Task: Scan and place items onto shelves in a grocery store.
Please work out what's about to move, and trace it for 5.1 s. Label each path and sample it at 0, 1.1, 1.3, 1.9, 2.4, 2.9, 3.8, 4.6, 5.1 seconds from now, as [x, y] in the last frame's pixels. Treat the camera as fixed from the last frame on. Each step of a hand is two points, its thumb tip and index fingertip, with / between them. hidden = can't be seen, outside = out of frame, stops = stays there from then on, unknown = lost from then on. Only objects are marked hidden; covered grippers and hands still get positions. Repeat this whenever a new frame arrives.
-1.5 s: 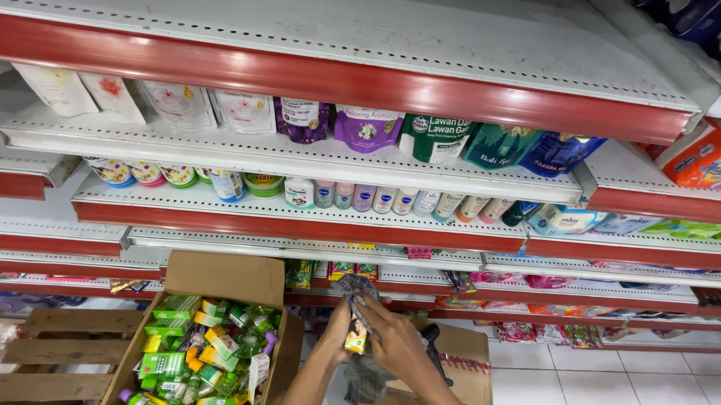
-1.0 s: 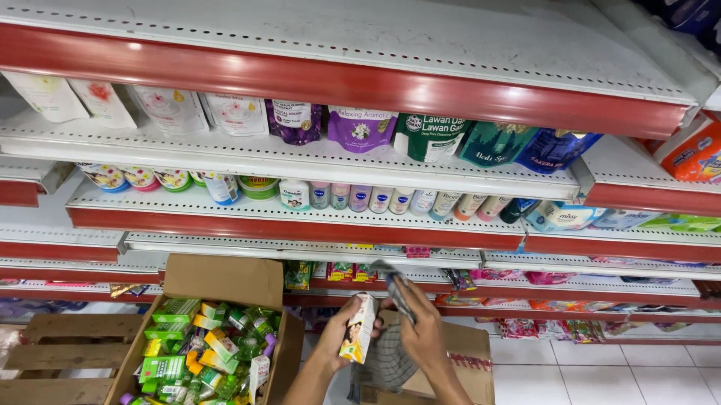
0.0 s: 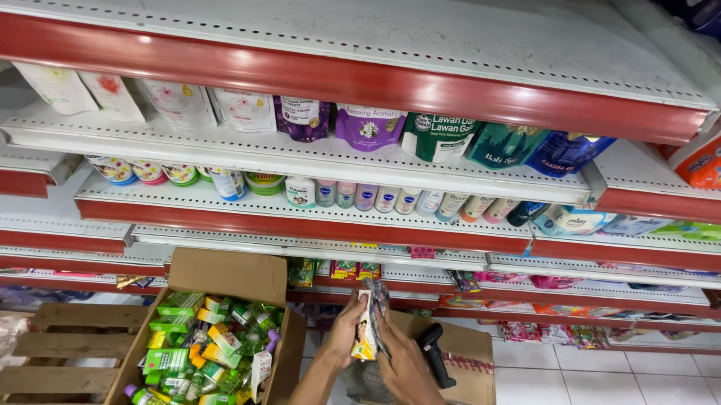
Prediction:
small white and yellow baby oil carton: [365, 327] [371, 323] [364, 327] [366, 308] [365, 311] [366, 310] [384, 352] [390, 368] [354, 347]
gray checkered cloth: [380, 332] [379, 346] [381, 346] [384, 323] [376, 360] [382, 348] [456, 362] stops
black handheld barcode scanner: [434, 350] [434, 350] [434, 350] [434, 350] [434, 350] [434, 350] [434, 350] [426, 318] [420, 354]
left hand: [362, 299]/[371, 286] [378, 318]/[371, 285] [368, 314]/[361, 282] [350, 292]/[368, 291] [357, 299]/[367, 300] [350, 297]/[365, 297] [370, 332]/[382, 334] [382, 343]/[390, 345] [343, 330]/[357, 328]
right hand: [382, 353]/[379, 310] [377, 334]/[381, 302] [388, 336]/[380, 316] [395, 331]/[383, 299] [375, 331]/[374, 320] [378, 325]/[378, 315] [487, 315]/[493, 309] [406, 362]/[427, 337] [404, 383]/[403, 379]

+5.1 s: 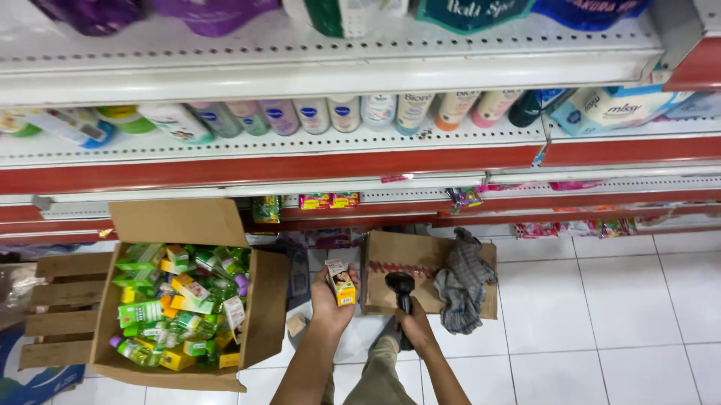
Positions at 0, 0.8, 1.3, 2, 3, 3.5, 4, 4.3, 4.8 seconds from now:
small white and yellow baby oil carton: [340, 282] [352, 255] [356, 247] [360, 273] [365, 283] [337, 222] outside hidden hidden
black handheld barcode scanner: [402, 295] [356, 378] [345, 351] [461, 300] [445, 280] stops
left hand: [328, 266]/[343, 262] [338, 244]/[348, 241] [341, 237]/[358, 235] [349, 260]/[363, 259] [359, 274]/[356, 256] [319, 210]/[313, 186] outside unknown
right hand: [398, 311]/[397, 307] [388, 354]/[389, 351] [376, 344]/[380, 335] [444, 317]/[461, 302] [440, 286]/[460, 277] unknown

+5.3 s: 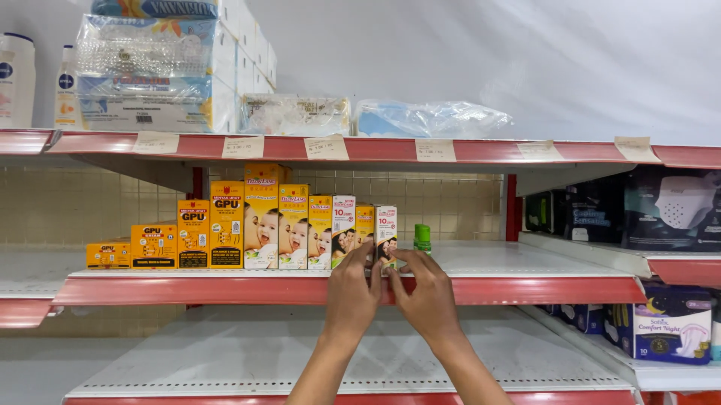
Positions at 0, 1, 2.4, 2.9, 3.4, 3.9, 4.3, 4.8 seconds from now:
left hand: [378, 262]/[370, 242] [378, 276]/[377, 261] outside outside outside outside outside outside
right hand: [389, 270]/[393, 251] [388, 264]/[385, 250] outside outside outside outside outside outside

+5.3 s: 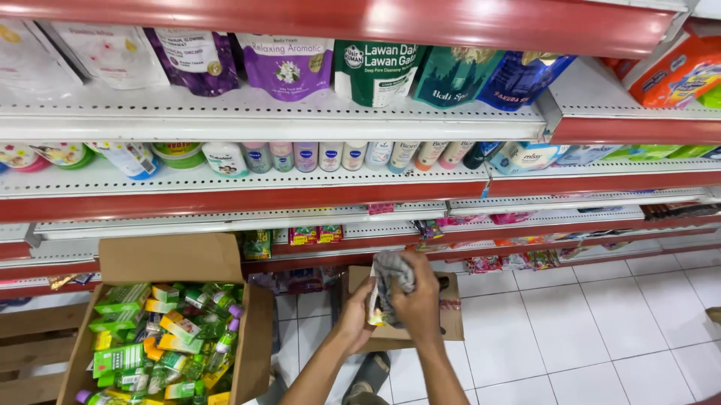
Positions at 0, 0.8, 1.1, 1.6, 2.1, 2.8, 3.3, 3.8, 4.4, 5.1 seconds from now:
small white and yellow baby oil carton: [374, 295] [361, 274] [360, 256] [358, 234] [338, 235] [339, 243] [344, 249] [338, 251] [348, 266] [339, 262]
gray checkered cloth: [393, 281] [380, 290] [368, 264] [369, 250] [351, 257] [351, 267] [362, 278] [361, 275] [362, 274] [367, 291]
left hand: [369, 281]/[387, 278] [351, 262]/[371, 264] [353, 247]/[372, 255] [351, 227]/[373, 229] [327, 229]/[352, 232] [328, 236]/[354, 237] [333, 241]/[356, 243] [333, 242]/[351, 245] [337, 256]/[353, 256] [325, 247]/[349, 248]
right hand: [397, 278]/[400, 257] [364, 299]/[368, 285] [352, 263]/[357, 250] [351, 248]/[356, 234] [330, 255]/[333, 243] [337, 271]/[343, 259] [342, 283]/[346, 269] [336, 289]/[342, 278] [348, 263]/[355, 253] [344, 289]/[349, 280]

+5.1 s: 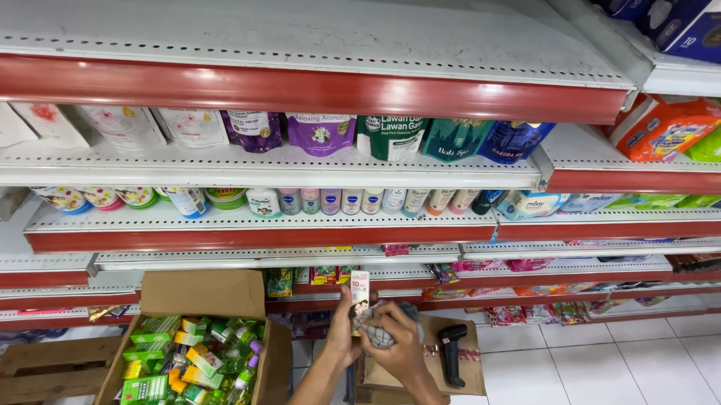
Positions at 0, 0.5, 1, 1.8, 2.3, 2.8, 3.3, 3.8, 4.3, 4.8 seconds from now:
small white and yellow baby oil carton: [359, 300] [365, 298] [386, 298] [377, 312] [356, 294] [356, 300] [364, 335] [379, 348] [373, 337] [325, 305]
gray checkered cloth: [385, 328] [380, 334] [400, 342] [395, 332] [399, 320] [385, 321] [394, 337] [402, 333] stops
black handheld barcode scanner: [451, 350] [451, 350] [451, 350] [451, 350] [451, 350] [451, 350] [451, 350] [425, 313] [439, 333] [373, 325]
left hand: [346, 286]/[368, 287] [348, 282]/[376, 289] [390, 306]/[387, 289] [373, 320]/[376, 298] [348, 285]/[349, 276] [346, 295]/[349, 292] [355, 328]/[354, 320] [372, 339]/[378, 345] [364, 322]/[372, 326] [309, 296]/[323, 293]
right hand: [363, 327]/[369, 317] [366, 333]/[370, 322] [404, 317]/[406, 312] [390, 303]/[396, 298] [397, 311]/[401, 303] [375, 313]/[382, 305] [399, 319]/[408, 307] [417, 336]/[433, 329] [430, 349]/[436, 350] [366, 352]/[371, 353]

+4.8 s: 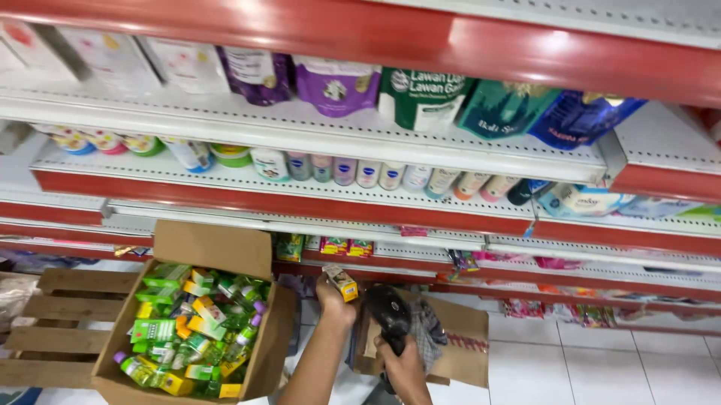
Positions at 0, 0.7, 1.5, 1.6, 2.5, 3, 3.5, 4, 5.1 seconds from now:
small white and yellow baby oil carton: [340, 282] [337, 252] [372, 297] [386, 309] [388, 336] [361, 230] outside outside outside
black handheld barcode scanner: [390, 321] [369, 316] [434, 337] [446, 344] [452, 320] hidden hidden hidden hidden
left hand: [325, 271]/[340, 270] [320, 240]/[339, 241] [365, 283]/[371, 281] [383, 299]/[383, 291] [385, 333]/[388, 323] [350, 238]/[340, 212] outside outside outside
right hand: [378, 340]/[384, 341] [360, 335]/[366, 329] [423, 352]/[432, 337] [433, 354]/[448, 344] [430, 327]/[436, 325] [366, 238]/[380, 223] outside outside outside

